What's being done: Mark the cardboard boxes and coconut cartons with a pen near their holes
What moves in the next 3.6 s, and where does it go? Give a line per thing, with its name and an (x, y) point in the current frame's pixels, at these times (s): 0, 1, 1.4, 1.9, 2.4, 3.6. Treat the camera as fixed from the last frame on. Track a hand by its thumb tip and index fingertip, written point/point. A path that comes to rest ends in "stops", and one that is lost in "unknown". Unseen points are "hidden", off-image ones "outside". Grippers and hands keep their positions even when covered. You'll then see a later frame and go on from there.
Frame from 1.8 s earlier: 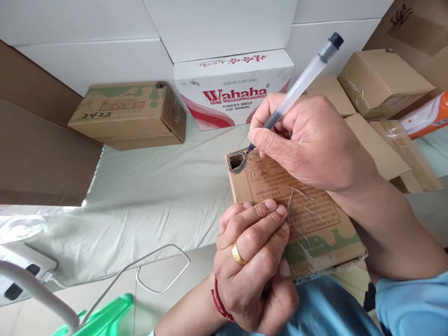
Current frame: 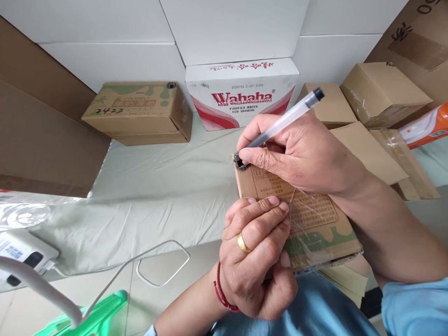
clear pen with black tip: (283, 122) (297, 101) (286, 110) (294, 101) (296, 97) hidden
right hand: (239, 152)/(243, 157) (246, 134)/(254, 144) (241, 138)/(251, 146) (250, 131)/(260, 144) (251, 130)/(260, 141) unknown

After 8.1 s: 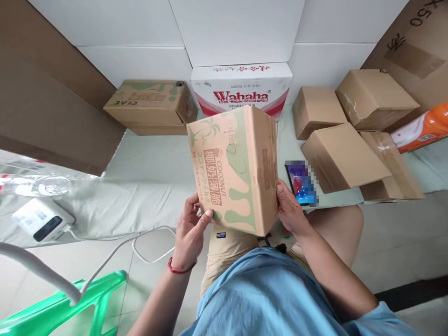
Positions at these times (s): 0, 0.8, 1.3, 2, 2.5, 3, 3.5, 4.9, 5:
brown and green coconut carton: (234, 168) (238, 178) (364, 75) (351, 86) stops
coconut carton marked 2422: (150, 106) (150, 106) (150, 106) (150, 106) (156, 105) (157, 109) (161, 115) (228, 179) (236, 183)
left hand: (209, 209)/(206, 195) (225, 227)/(221, 197) (241, 226)/(242, 207) (206, 152)/(197, 149) (188, 107)/(171, 100) (180, 118)/(167, 108) (193, 110)/(172, 106) (247, 213)/(247, 210) (258, 221)/(263, 216)
right hand: (278, 184)/(267, 174) (272, 195)/(262, 181) (431, 97)/(396, 115) (242, 202)/(241, 206) (241, 201)/(239, 206) (241, 201)/(240, 207) (241, 202)/(240, 208) (263, 229)/(257, 231) (281, 235)/(275, 236)

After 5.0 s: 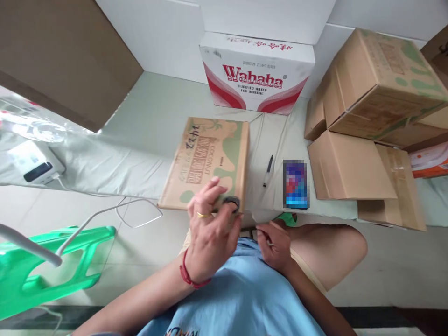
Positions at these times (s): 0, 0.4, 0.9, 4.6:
coconut carton marked 2422: (208, 165) (220, 172) (234, 173) (212, 190)
left hand: (236, 213)/(241, 209) (253, 223)/(259, 205) (196, 202)/(213, 187) (179, 213)/(187, 187)
right hand: (260, 232)/(253, 231) (298, 219)/(294, 217) (277, 211)/(273, 194) (293, 202)/(267, 188)

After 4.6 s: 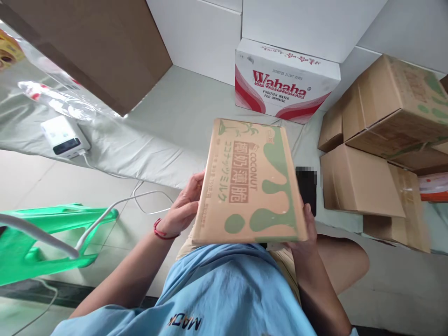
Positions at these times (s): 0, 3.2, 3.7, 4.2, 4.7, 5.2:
coconut carton marked 2422: (251, 183) (256, 181) (244, 174) (245, 173) (247, 173) (248, 167)
left hand: (203, 201)/(208, 178) (207, 195)/(200, 167) (210, 220)/(217, 196) (260, 221)/(267, 210) (263, 222)/(269, 209) (268, 214)/(274, 198)
right hand: (308, 207)/(283, 190) (318, 203)/(294, 184) (285, 202)/(278, 190) (280, 169)/(285, 165) (287, 179)/(291, 164) (339, 217)/(322, 217)

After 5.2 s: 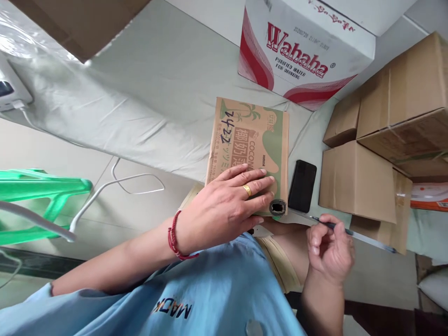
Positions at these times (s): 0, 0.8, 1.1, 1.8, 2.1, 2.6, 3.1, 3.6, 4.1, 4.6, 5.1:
clear pen with black tip: (354, 234) (333, 227) (326, 228) (331, 236) (322, 230) (324, 229) (336, 230) (341, 230) (337, 232) (342, 238) (326, 229)
right hand: (340, 224)/(321, 220) (295, 208)/(292, 209) (287, 207)/(287, 206) (290, 211)/(290, 210) (284, 208)/(284, 206) (284, 211)/(282, 211) (295, 210)/(290, 216) (304, 210)/(299, 215) (302, 209)/(298, 213) (305, 214)/(300, 217) (285, 208)/(285, 207)

